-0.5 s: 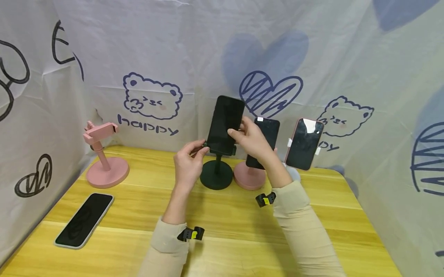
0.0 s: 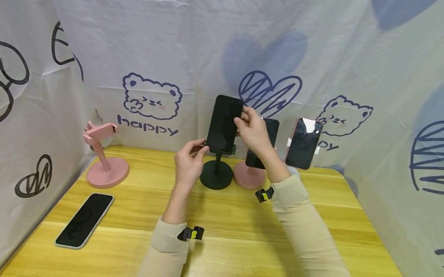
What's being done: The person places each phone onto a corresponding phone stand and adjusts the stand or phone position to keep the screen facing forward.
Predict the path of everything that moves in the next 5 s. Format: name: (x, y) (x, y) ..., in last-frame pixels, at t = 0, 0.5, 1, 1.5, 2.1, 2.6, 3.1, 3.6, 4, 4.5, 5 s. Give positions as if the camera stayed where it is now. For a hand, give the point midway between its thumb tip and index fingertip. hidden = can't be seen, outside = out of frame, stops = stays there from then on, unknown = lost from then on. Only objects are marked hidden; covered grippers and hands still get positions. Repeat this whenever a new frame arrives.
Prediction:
black phone: (225, 123) (224, 123) (224, 124) (223, 128) (222, 131) (222, 135) (221, 139) (221, 143) stops
left hand: (206, 143) (208, 147) (208, 146) (206, 144) (208, 145) (208, 145) (207, 145) (208, 145) (207, 144) (208, 144) (189, 136)
right hand: (236, 113) (234, 116) (232, 114) (231, 119) (232, 123) (231, 127) (231, 132) (230, 135) (232, 144) stops

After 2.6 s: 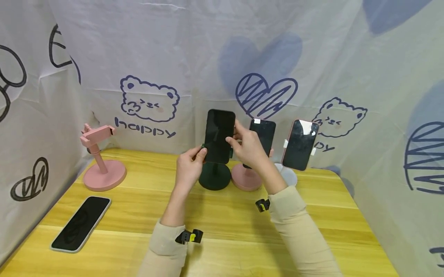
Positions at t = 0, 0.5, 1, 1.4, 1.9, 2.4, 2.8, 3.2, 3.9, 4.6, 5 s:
pink phone stand: (100, 160) (100, 160) (100, 160) (100, 160) (100, 160) (100, 160) (100, 160) (100, 160) (106, 158) (113, 160) (134, 161)
left hand: (205, 147) (205, 147) (205, 146) (205, 145) (205, 146) (186, 137) (137, 134) (90, 134) (96, 142) (105, 142) (128, 141)
right hand: (228, 128) (228, 133) (227, 136) (230, 146) stops

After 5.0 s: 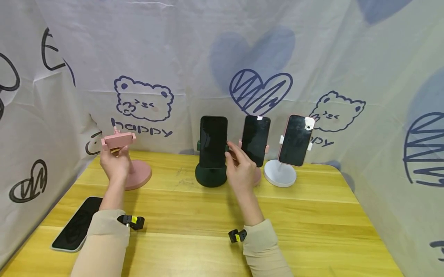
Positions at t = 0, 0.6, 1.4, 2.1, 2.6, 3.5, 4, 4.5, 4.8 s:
pink phone stand: (127, 161) (161, 161) (167, 163) stops
left hand: (124, 141) (157, 147) (165, 149) stops
right hand: (225, 147) (225, 146) (223, 146) (184, 146) (167, 144) (164, 143) (169, 139) (174, 137) (173, 137)

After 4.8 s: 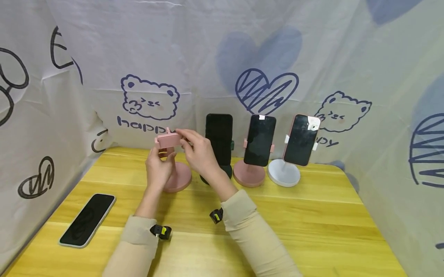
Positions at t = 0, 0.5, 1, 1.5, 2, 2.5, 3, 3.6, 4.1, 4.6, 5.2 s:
phone in pale case: (87, 220) (87, 220) (87, 220) (91, 222) (94, 222) (106, 206) (121, 188) (169, 176) (197, 170) (206, 168) (208, 178)
pink phone stand: (173, 161) (173, 164) (172, 164) (172, 165) (172, 165) (163, 157) stops
left hand: (171, 149) (160, 162) (120, 183) (105, 206) (107, 206) (119, 189) (138, 174) (185, 163) (207, 162) (213, 163) (204, 163)

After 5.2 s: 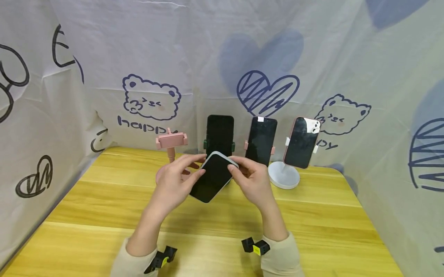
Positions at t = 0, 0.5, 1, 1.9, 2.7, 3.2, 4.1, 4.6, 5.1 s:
phone in pale case: (212, 177) (211, 180) (212, 172) (211, 167) (208, 132) (192, 118) (175, 114) stops
left hand: (205, 163) (204, 168) (201, 164) (199, 160) (161, 138) (162, 142) stops
right hand: (226, 163) (224, 164) (222, 160) (218, 163) (214, 132) (199, 117) (183, 114) (183, 119) (183, 119)

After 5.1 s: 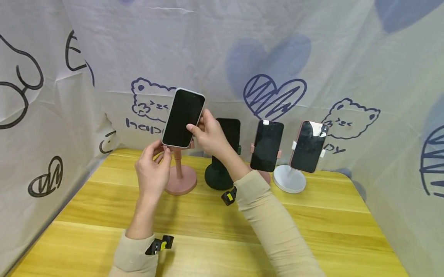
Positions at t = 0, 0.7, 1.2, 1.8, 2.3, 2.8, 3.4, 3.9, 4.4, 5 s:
phone in pale case: (183, 119) (183, 120) (176, 125) (174, 125) (175, 125) (175, 126) (175, 128) (175, 129) (176, 132) (176, 135)
right hand: (190, 122) (189, 124) (185, 124) (185, 102) (183, 102) (184, 103) (185, 106) (185, 108) (186, 110) (185, 113)

